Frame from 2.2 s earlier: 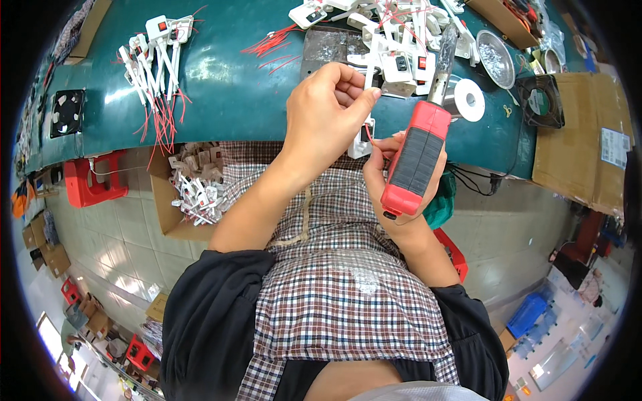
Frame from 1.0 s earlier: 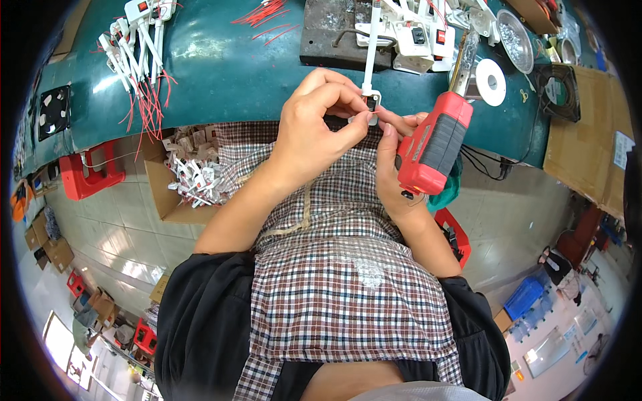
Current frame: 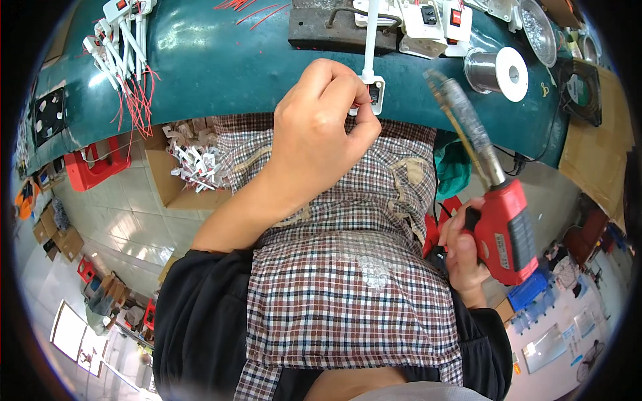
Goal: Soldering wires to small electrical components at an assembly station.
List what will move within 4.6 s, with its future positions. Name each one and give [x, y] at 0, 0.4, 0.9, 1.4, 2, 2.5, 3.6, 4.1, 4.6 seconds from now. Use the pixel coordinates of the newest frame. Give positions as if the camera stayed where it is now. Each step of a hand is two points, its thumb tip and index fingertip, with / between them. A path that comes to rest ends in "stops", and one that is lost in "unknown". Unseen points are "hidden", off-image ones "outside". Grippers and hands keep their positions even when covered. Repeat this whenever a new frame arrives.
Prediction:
red soldering gun: [501, 204] [468, 202] [467, 206] [464, 202] [466, 201] [484, 204] [488, 207] [475, 209] [466, 204]
short red wire: [269, 17] [269, 17] [269, 17] [269, 17] [269, 17] [269, 17] [271, 14] [314, 55] [363, 112]
left hand: [361, 108]/[358, 103] [361, 105]/[359, 101] [363, 107]/[360, 102] [365, 106]/[361, 103] [361, 103]/[363, 98] [361, 103]/[363, 98] [261, 17]/[250, 17] [364, 120]/[361, 121] [359, 110]/[356, 116]
right hand: [450, 237]/[464, 204] [425, 236]/[433, 217] [427, 237]/[435, 220] [427, 234]/[436, 218] [427, 234]/[436, 219] [439, 230]/[443, 221] [444, 229]/[445, 225] [434, 237]/[440, 218] [425, 236]/[434, 217]

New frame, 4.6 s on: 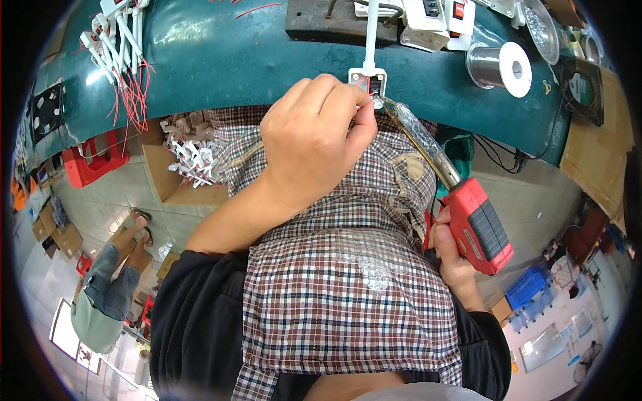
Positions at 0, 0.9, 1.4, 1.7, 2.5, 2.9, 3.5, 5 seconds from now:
red soldering gun: [467, 200] [469, 203] [469, 204] [486, 204] [528, 211] [526, 203] [527, 214] [468, 28]
white switch housing with stem: [369, 56] [369, 58] [369, 60] [370, 60] [374, 51] outside [124, 6] [124, 6]
short red wire: [363, 104] [364, 107] [364, 107] [364, 108] [357, 119] outside outside hidden
left hand: [359, 103]/[356, 109] [356, 106]/[354, 110] [360, 108]/[356, 113] [356, 106]/[356, 110] [378, 64]/[361, 61] outside outside [423, 37]/[400, 23]
right hand: [425, 233]/[435, 213] [428, 235]/[436, 218] [429, 234]/[436, 219] [444, 230]/[451, 223] [488, 223]/[484, 219] [489, 219]/[487, 210] [491, 227]/[489, 219] [405, 68]/[472, 48]

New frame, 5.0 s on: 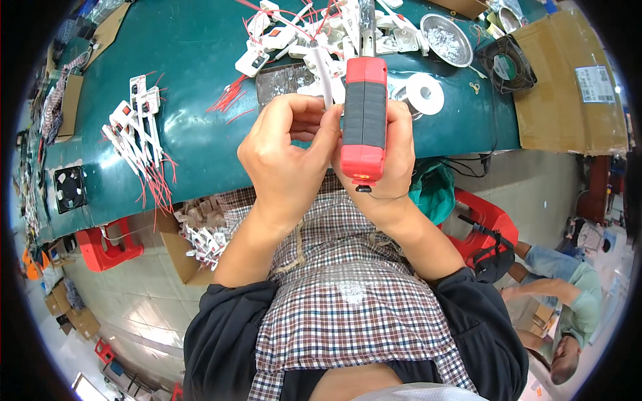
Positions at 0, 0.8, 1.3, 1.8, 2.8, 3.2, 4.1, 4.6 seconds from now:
red soldering gun: [365, 85] [386, 123] [396, 122] [385, 122] [430, 210] [427, 213] [450, 211] [451, 214]
white switch housing with stem: [327, 92] [319, 123] stops
short red wire: [241, 115] [241, 115] [241, 115] [241, 115] [241, 115] [241, 115] [240, 114] [265, 129]
left hand: [335, 109]/[318, 106] [317, 119]/[309, 116] [329, 158]/[322, 152] [317, 159]/[309, 155] [319, 161]/[314, 159] [320, 160]/[315, 158] [246, 116]/[239, 111] [267, 133]/[258, 136]
right hand: [338, 133]/[368, 100] [339, 165]/[366, 140] [342, 157]/[372, 129] [336, 165]/[358, 135] [403, 248]/[405, 235] [404, 249]/[406, 233] [417, 244]/[419, 234] [417, 248]/[418, 237]

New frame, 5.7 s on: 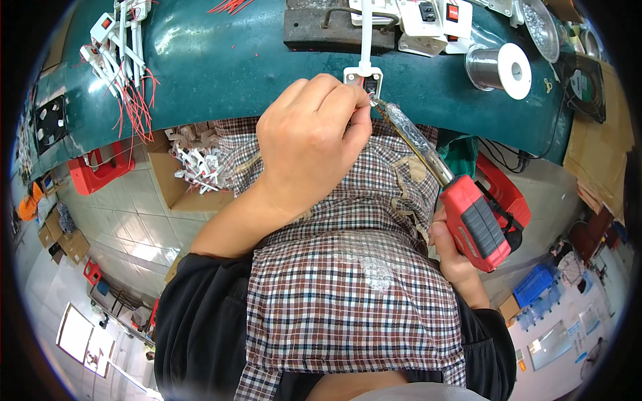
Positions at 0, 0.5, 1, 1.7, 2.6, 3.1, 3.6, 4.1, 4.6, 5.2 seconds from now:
red soldering gun: [462, 197] [465, 201] [472, 203] [495, 202] [509, 207] [512, 207] [553, 168] [503, 127] [494, 135] [513, 177]
white switch housing with stem: [365, 55] [366, 55] [366, 53] [366, 49] [132, 11] stops
white switch housing with stem: hidden hidden hidden hidden hidden hidden outside [354, 37] [359, 49] [367, 47]
short red wire: [359, 102] [359, 102] [354, 106] [349, 113] outside outside outside outside hidden hidden
right hand: [424, 228]/[431, 215] [426, 229]/[434, 211] [430, 230]/[437, 215] [452, 224]/[456, 212] [468, 222]/[473, 209] [475, 219]/[478, 207] [476, 171]/[506, 151] [416, 158]/[453, 125] [413, 162]/[446, 134] [436, 192]/[462, 163]

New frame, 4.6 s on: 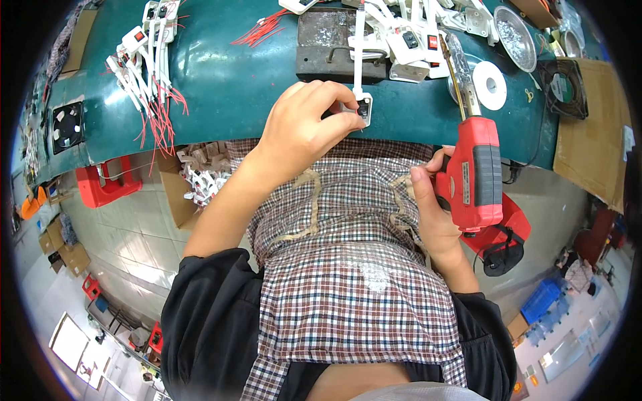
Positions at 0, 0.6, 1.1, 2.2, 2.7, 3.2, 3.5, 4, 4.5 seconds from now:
red soldering gun: [476, 144] [496, 178] [498, 207] [463, 200] [465, 203] [476, 206] [478, 205] stops
left hand: [351, 128]/[356, 123] [364, 114]/[366, 106] [364, 116]/[367, 110] [371, 113]/[367, 113] [372, 113]/[367, 115] [371, 114]/[367, 115] [372, 114]/[367, 115] [306, 56]/[296, 55] [270, 38]/[254, 38]
right hand: [407, 176]/[434, 148] [428, 200]/[449, 172] [450, 234]/[465, 204] [428, 226]/[434, 214] [432, 227]/[438, 216] [436, 229]/[443, 216] [437, 227]/[442, 217] stops

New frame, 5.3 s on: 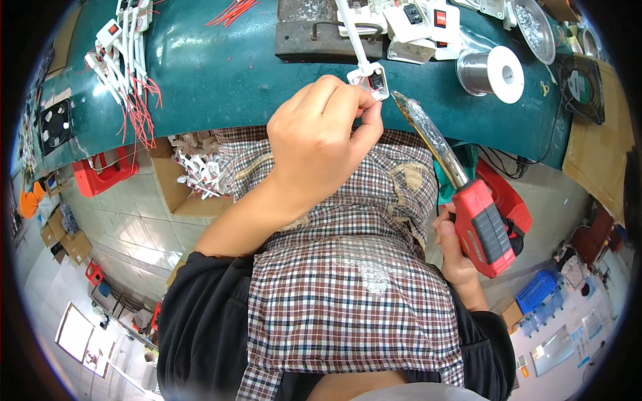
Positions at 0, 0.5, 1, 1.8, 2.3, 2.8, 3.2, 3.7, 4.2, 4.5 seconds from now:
red soldering gun: [473, 202] [468, 199] [469, 202] [473, 204] [478, 206] [486, 206] [498, 206] [510, 203] [527, 208] [525, 210]
white switch housing with stem: [361, 54] [362, 55] [363, 58] [363, 58] [362, 58] [361, 57] [359, 54] [121, 27] [150, 14] [150, 14]
short red wire: [369, 100] [370, 101] [370, 103] [369, 104] [369, 104] [369, 105] [357, 112] outside outside outside
left hand: [370, 108]/[362, 107] [368, 104]/[362, 107] [369, 105]/[364, 107] [368, 101]/[366, 102] [369, 105]/[365, 107] [369, 107]/[364, 107] [358, 63]/[333, 60] [109, 50]/[124, 32] outside outside
right hand: [432, 226]/[439, 214] [429, 223]/[437, 210] [430, 226]/[439, 211] [432, 228]/[442, 213] [435, 227]/[443, 216] [440, 225]/[445, 218] [455, 222]/[463, 216] [469, 216]/[474, 213] [483, 216]/[488, 213] [485, 218]/[490, 213]

